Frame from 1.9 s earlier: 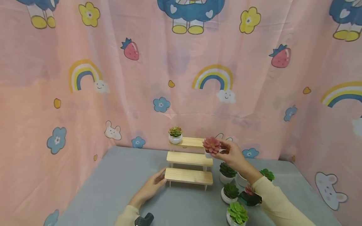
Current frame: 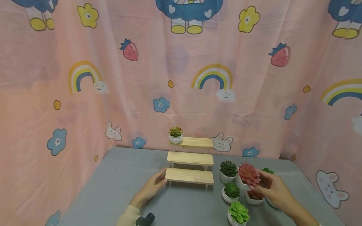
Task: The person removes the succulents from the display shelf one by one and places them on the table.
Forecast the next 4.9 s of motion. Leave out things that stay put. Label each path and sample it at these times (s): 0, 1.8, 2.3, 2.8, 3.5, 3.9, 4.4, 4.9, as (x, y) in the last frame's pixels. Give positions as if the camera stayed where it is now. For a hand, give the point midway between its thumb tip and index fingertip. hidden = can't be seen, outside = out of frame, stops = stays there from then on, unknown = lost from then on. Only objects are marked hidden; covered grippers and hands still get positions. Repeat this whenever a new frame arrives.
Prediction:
pink-red succulent in white pot: (248, 177) (263, 216) stops
right hand: (253, 175) (274, 208) unknown

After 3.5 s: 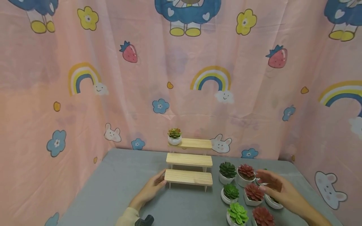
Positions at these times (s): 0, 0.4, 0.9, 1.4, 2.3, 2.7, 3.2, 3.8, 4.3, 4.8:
right hand: (261, 175) (250, 166) (238, 160) (231, 157) (213, 154) (205, 149) (194, 141) (186, 136) (180, 133) (178, 138)

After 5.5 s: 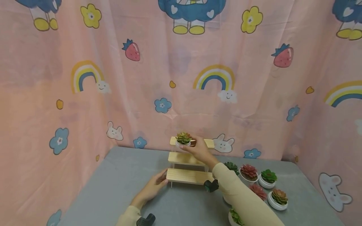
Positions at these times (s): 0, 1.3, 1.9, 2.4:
yellow-green succulent in round white pot: (183, 141) (201, 157) (220, 165) (238, 175)
right hand: (186, 140) (207, 155) (224, 162) (244, 171)

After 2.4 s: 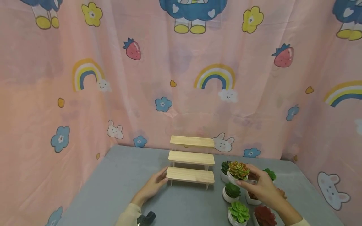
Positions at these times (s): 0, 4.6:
yellow-green succulent in round white pot: (238, 173) (289, 218)

